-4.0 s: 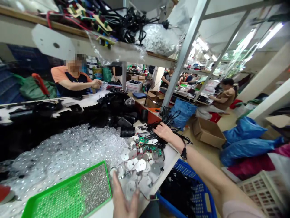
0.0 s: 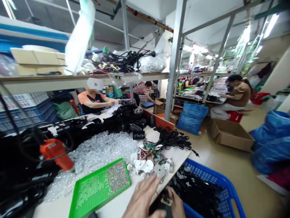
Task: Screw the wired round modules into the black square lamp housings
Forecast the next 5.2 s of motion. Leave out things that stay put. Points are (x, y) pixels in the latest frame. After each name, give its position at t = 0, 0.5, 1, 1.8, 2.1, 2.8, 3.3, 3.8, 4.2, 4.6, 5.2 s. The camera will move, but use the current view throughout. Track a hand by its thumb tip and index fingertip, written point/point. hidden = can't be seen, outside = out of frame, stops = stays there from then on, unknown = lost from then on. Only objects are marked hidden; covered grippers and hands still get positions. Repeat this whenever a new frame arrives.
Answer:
wired round module with green circuit board: hidden hidden hidden outside outside (112, 215) (128, 211) (118, 215) stops
clear plastic lens: hidden hidden hidden hidden hidden hidden hidden (103, 186) outside outside outside
left hand: (161, 214)/(159, 179) outside outside outside/(125, 202) unknown
right hand: (166, 192)/(160, 190) (160, 192)/(159, 188) (147, 139)/(151, 139) (134, 208)/(124, 209) (155, 177)/(146, 177) (134, 187)/(135, 190) (111, 153)/(113, 149) (100, 181)/(106, 181) outside outside outside

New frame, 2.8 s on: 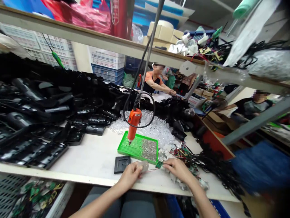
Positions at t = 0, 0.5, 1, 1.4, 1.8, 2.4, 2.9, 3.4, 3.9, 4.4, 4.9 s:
black square lamp housing: (122, 164) (122, 164) (122, 164) (122, 164) (122, 162) (123, 161) (124, 158) (124, 158) (124, 158) (125, 164) (126, 163)
wired round module with green circuit board: (143, 166) (150, 173) (146, 169) (146, 169) (146, 169) (146, 169) (145, 168) (150, 161) (136, 162) (126, 163) (127, 163)
clear plastic lens: hidden hidden (145, 144) (120, 166) (122, 161) (123, 161) (124, 160) (124, 160) hidden hidden hidden
left hand: (144, 166)/(141, 174) (148, 175)/(151, 177) (134, 161)/(137, 153) (120, 167)/(120, 173) (117, 171)/(118, 160) (118, 172)/(121, 157) (141, 167)/(145, 164) (149, 159)/(150, 163) (137, 158)/(139, 160) (122, 173)/(123, 157) (123, 173)/(124, 156)
right hand: (164, 165)/(163, 167) (153, 127)/(155, 125) (146, 140)/(147, 143) (125, 173)/(124, 168) (128, 168)/(122, 165) (121, 171)/(123, 162) (150, 176)/(150, 165) (154, 162)/(153, 154) (140, 169)/(138, 160) (129, 163)/(127, 162) (129, 166)/(127, 163)

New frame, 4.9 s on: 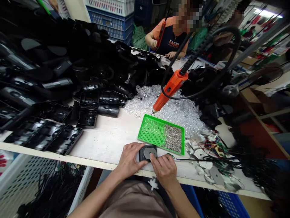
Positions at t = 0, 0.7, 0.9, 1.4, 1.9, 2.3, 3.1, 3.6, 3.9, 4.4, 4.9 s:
left hand: (145, 161)/(145, 145) (144, 159)/(146, 145) (147, 153)/(146, 144) (148, 152)/(147, 145) (148, 152)/(147, 145) (147, 152)/(147, 144) (142, 153)/(146, 143) (142, 153)/(146, 143) (146, 157)/(150, 144) (149, 154)/(151, 147) (149, 154)/(152, 148)
right hand: (152, 158)/(150, 155) (150, 159)/(149, 154) (150, 158)/(149, 154) (154, 188)/(156, 182) (151, 190)/(150, 186) (157, 155)/(157, 149) (151, 154)/(147, 149) (171, 155)/(167, 145) (182, 164)/(175, 154) (157, 164)/(155, 165) (165, 163)/(161, 159)

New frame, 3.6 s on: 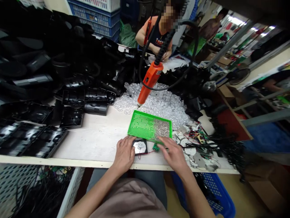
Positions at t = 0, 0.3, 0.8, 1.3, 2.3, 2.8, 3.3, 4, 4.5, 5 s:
wired round module with green circuit board: (140, 147) (141, 147) (142, 148) (141, 149) (140, 147) (140, 147) (138, 150) (137, 152) stops
orange electric screwdriver: (150, 82) (150, 82) (150, 82) (150, 82) (182, 110) (158, 93) (158, 93) (170, 102) (161, 117) hidden
left hand: (132, 148)/(136, 138) (137, 151)/(140, 138) (140, 148)/(142, 141) (140, 149)/(142, 143) (139, 147)/(141, 141) (139, 147)/(141, 141) (137, 150)/(140, 144) (136, 153)/(139, 147) stops
right hand: (159, 147)/(156, 138) (170, 154)/(164, 146) (148, 156)/(146, 158) (154, 154)/(151, 151) (159, 118)/(167, 105) (145, 156)/(142, 149) (151, 140)/(150, 142) (145, 105)/(149, 96) (145, 121)/(143, 125) unknown

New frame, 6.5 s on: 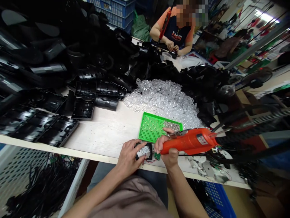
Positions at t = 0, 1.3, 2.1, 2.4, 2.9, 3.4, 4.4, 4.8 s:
orange electric screwdriver: (188, 142) (196, 143) (169, 117) (187, 121) (188, 137) (189, 142) (212, 149) (215, 154)
left hand: (144, 154)/(146, 145) (143, 152)/(144, 147) (142, 154)/(144, 146) (139, 149)/(140, 140) (141, 153)/(142, 153) (142, 154)/(142, 143) (148, 157)/(149, 156) (145, 156)/(145, 146)
right hand: (173, 151)/(162, 133) (165, 139)/(158, 125) (157, 121)/(147, 119) (181, 127)/(157, 112) (182, 154)/(155, 128) (181, 154)/(164, 131) (206, 166)/(171, 134) (202, 172)/(172, 137)

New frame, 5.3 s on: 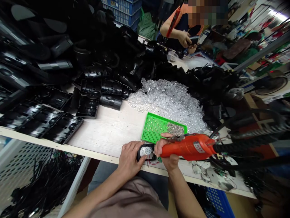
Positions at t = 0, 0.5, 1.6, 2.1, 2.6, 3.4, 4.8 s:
orange electric screwdriver: (187, 148) (187, 160) (193, 115) (174, 145) hidden hidden (186, 149)
left hand: (145, 155)/(145, 144) (144, 155)/(145, 144) (140, 155)/(142, 145) (140, 156)/(142, 145) (141, 156)/(143, 146) (141, 155)/(142, 145) (143, 161)/(140, 148)
right hand: (175, 159)/(162, 137) (173, 157)/(160, 139) (172, 125)/(161, 109) (165, 162)/(151, 133) unknown

